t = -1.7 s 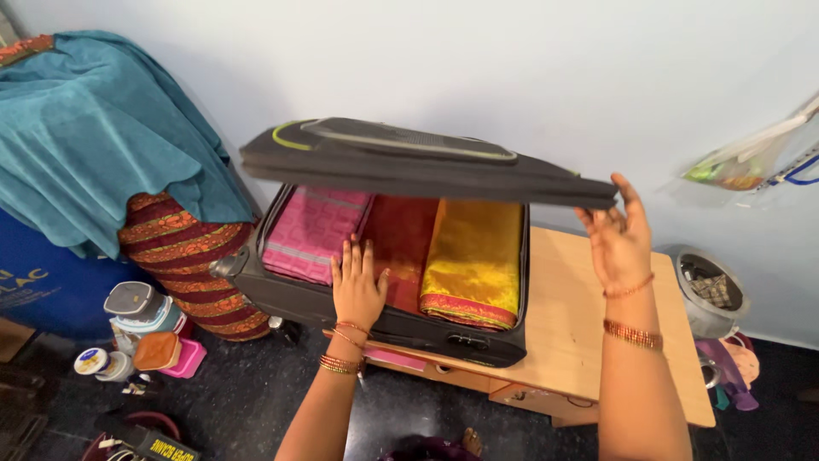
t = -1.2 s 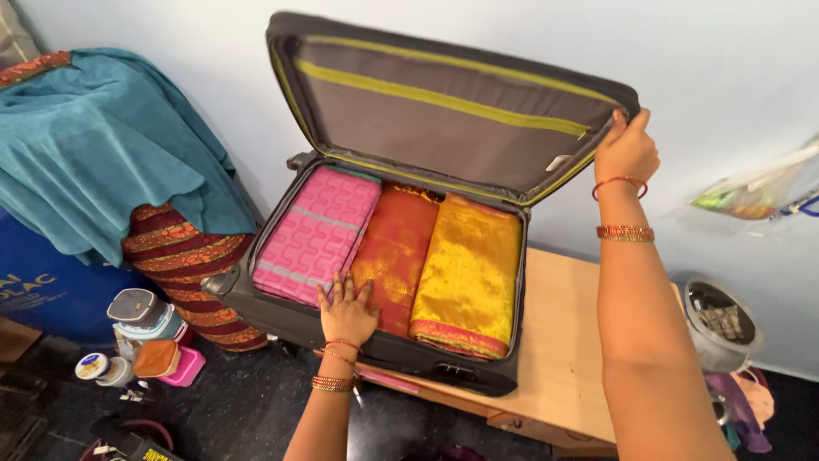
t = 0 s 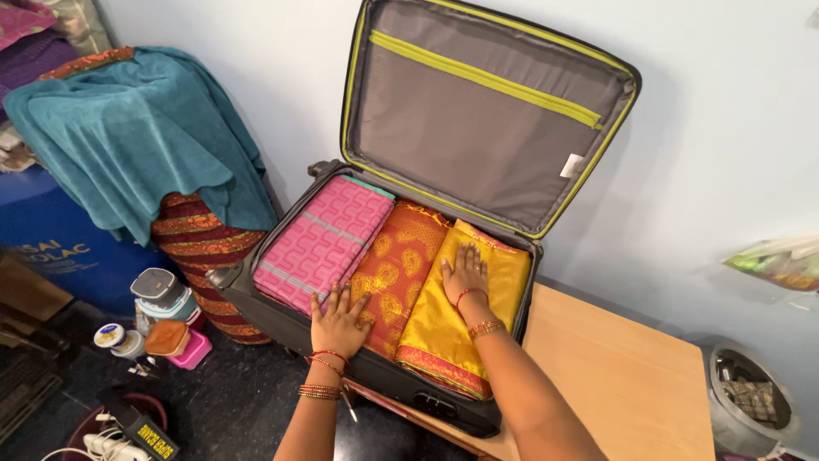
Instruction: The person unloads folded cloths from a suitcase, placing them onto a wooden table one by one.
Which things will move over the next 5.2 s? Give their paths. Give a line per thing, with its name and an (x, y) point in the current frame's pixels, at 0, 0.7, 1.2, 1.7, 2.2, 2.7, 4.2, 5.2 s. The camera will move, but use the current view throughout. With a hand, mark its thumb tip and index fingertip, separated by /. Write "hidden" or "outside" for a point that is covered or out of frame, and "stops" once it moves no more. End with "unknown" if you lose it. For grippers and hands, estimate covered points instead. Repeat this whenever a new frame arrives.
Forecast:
yellow cloth with red border: (463, 310) (463, 310) (463, 310) (473, 302) (471, 304) (484, 297) (397, 268) (447, 286)
left hand: (369, 322)/(367, 294) (369, 321)/(367, 292) (393, 334)/(389, 317) (433, 333)/(427, 308) (426, 317)/(428, 306) (439, 294)/(445, 275) (325, 264)/(333, 254) (419, 295)/(425, 267)
right hand: (442, 262)/(462, 244) (438, 295)/(462, 270) (434, 295)/(459, 270) (434, 293)/(463, 272) (462, 306)/(472, 293) (490, 297)/(493, 280) (406, 271)/(440, 253) (469, 295)/(479, 305)

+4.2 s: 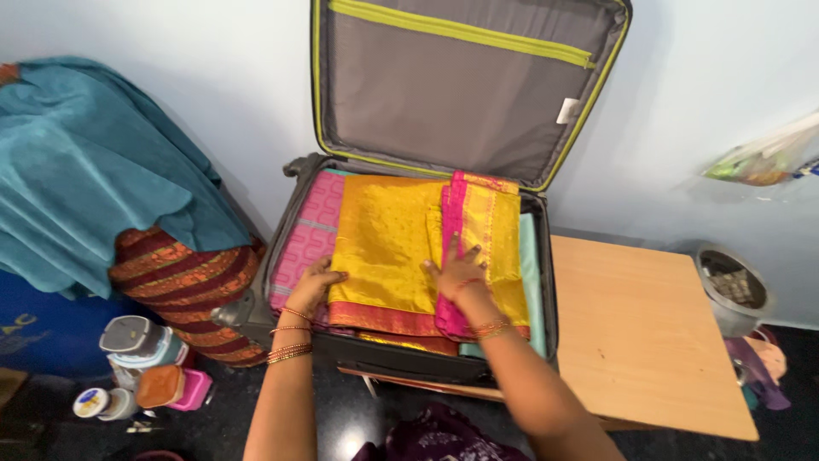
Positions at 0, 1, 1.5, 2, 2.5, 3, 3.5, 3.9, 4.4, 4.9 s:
yellow cloth with red border: (422, 259) (479, 263) (492, 259) (692, 213) (643, 292) (637, 281) (593, 289) (604, 291) (616, 361) (616, 361)
mint green cloth: (531, 282) (531, 282) (531, 282) (531, 282) (531, 282) (531, 282) (531, 282) (531, 282) (517, 285) (509, 274)
left hand: (344, 275)/(346, 260) (454, 281)/(451, 251) (432, 268)/(429, 252) (423, 270)/(425, 255) (418, 273)/(419, 256) (415, 277)/(416, 260) (419, 277)/(419, 260) (413, 266)/(406, 248) (411, 272)/(397, 249) (425, 277)/(427, 261)
right hand: (432, 259)/(460, 232) (498, 267)/(504, 273) (519, 262)/(517, 265) (716, 252)/(705, 255) (647, 329)/(629, 336) (606, 297)/(669, 309) (608, 313)/(609, 266) (599, 292)/(594, 280) (461, 290)/(493, 267) (481, 282)/(493, 259)

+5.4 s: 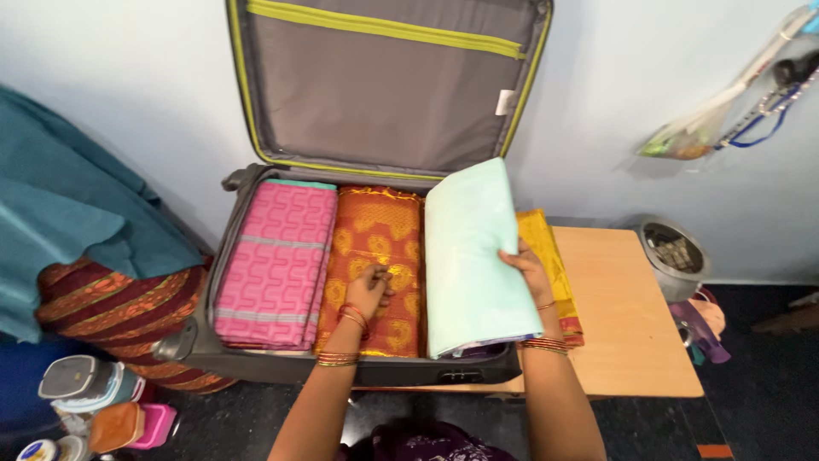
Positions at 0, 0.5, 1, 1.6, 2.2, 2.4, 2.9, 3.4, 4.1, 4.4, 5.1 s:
mint green cloth: (476, 259) (620, 215) (566, 264) (553, 261) (553, 261) (553, 261) (553, 261) (553, 261) (553, 261) hidden hidden
rust cloth with gold paisley pattern: (375, 269) (375, 269) (375, 269) (375, 269) (385, 271) (382, 268) (406, 259) (425, 265) (587, 219) (556, 269) (557, 265)
peach polka dot cloth: hidden hidden hidden hidden hidden hidden (347, 248) (347, 248) (347, 248) (347, 248) (386, 273)
left hand: (383, 281)/(387, 269) (382, 279)/(386, 269) (373, 278)/(378, 271) (347, 272)/(340, 262) (361, 274)/(339, 254) (361, 272)/(339, 253) (373, 270)/(357, 250) (372, 271)/(367, 256) (365, 275)/(366, 265) (357, 275)/(341, 263) (374, 294)/(350, 294)
right hand: (502, 255)/(495, 236) (624, 220)/(626, 200) (578, 294)/(566, 287) (542, 254)/(548, 237) (424, 265)/(420, 271) (412, 275)/(420, 268) (431, 261)/(433, 244) (448, 277)/(457, 253) (609, 246)/(601, 230) (580, 281)/(572, 271) (495, 245)/(501, 228)

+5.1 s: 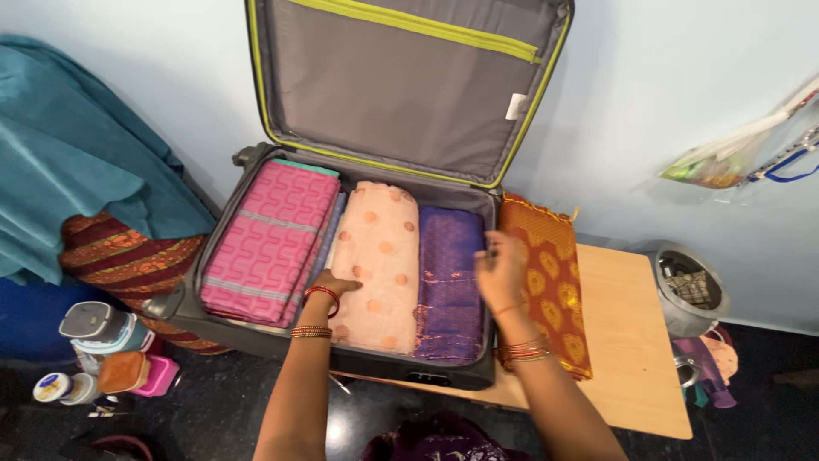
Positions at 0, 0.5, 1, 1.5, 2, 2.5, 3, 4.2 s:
peach polka dot cloth: (376, 266) (397, 260) (434, 261) (649, 229) (617, 300) (620, 312) stops
purple cloth with pink sheen: (449, 284) (449, 284) (449, 284) (449, 284) (449, 284) (449, 284) (428, 283) (420, 278)
left hand: (358, 285)/(338, 281) (394, 301)/(389, 269) (446, 324)/(459, 321) (373, 267)/(376, 265) (369, 275)/(372, 272) (367, 273)/(364, 274) (366, 295)/(362, 293) (376, 282)/(371, 280)
right hand: (482, 256)/(491, 239) (412, 255)/(399, 267) (434, 266)/(447, 247) (677, 241)/(695, 219) (587, 296)/(588, 307) (516, 258)/(521, 252) (434, 277)/(477, 259) (428, 275)/(443, 259)

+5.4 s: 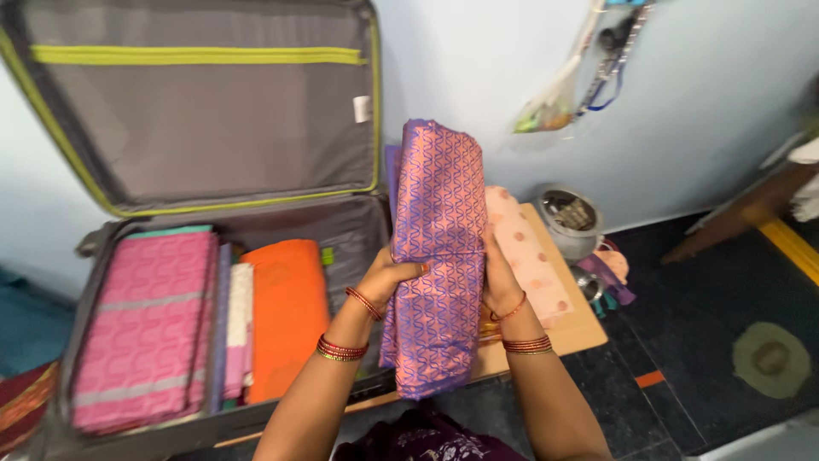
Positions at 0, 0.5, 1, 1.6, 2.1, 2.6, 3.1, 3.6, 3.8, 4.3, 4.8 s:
purple cloth with pink sheen: (438, 256) (549, 223) (520, 249) (532, 326) stops
bright orange cloth: (287, 318) (287, 318) (287, 318) (287, 318) (286, 322) (278, 311) (363, 245) (524, 218) (521, 242) (520, 246) (528, 246)
left hand: (427, 267)/(433, 241) (514, 232)/(504, 210) (479, 270)/(470, 270) (230, 315)/(206, 292) (214, 335)/(162, 312) (214, 340)/(161, 311) (218, 335)/(165, 306) (217, 344)/(162, 313) (214, 346)/(161, 316) (217, 343)/(166, 316) (206, 321)/(182, 318)
right hand: (490, 224)/(459, 213) (573, 221)/(566, 208) (506, 292)/(515, 257) (439, 231)/(443, 217) (302, 308)/(312, 313) (291, 313)/(293, 293) (410, 240)/(390, 227) (558, 227)/(543, 216) (539, 256)/(540, 246) (529, 247)/(555, 221) (447, 233)/(466, 209)

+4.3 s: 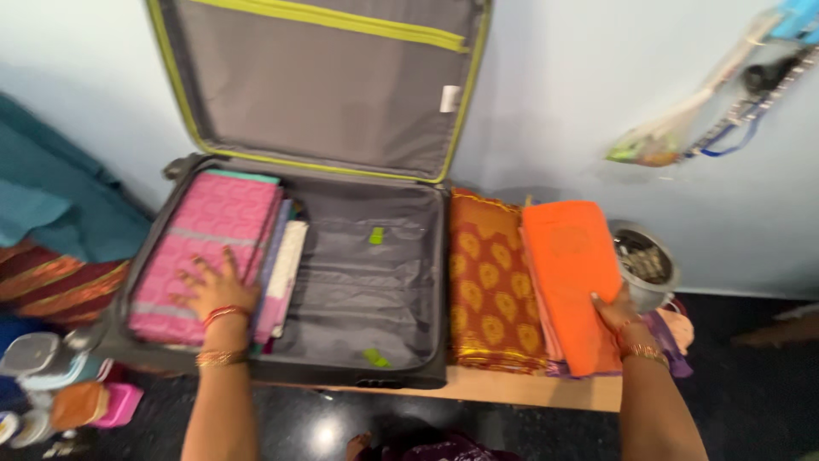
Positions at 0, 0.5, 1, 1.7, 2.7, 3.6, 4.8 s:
bright orange cloth: (576, 284) (593, 286) stops
pink patterned cloth with grey stripes: (207, 254) (210, 254) (270, 274) (501, 234) (455, 271) stops
beige cloth with magenta border: hidden hidden (207, 261) (207, 261) (212, 266) (266, 276) (510, 269)
left hand: (259, 284)/(224, 247) (255, 261)/(237, 252) (312, 294)/(310, 291) (262, 294)/(222, 255) (244, 283)/(226, 260) (255, 276)/(258, 270) (247, 275)/(219, 264)
right hand: (586, 289)/(624, 270) (502, 250)/(530, 231) (297, 271)/(299, 271) (540, 236)/(538, 216) (416, 243)/(419, 233) (285, 285)/(285, 279) (525, 282)/(540, 266)

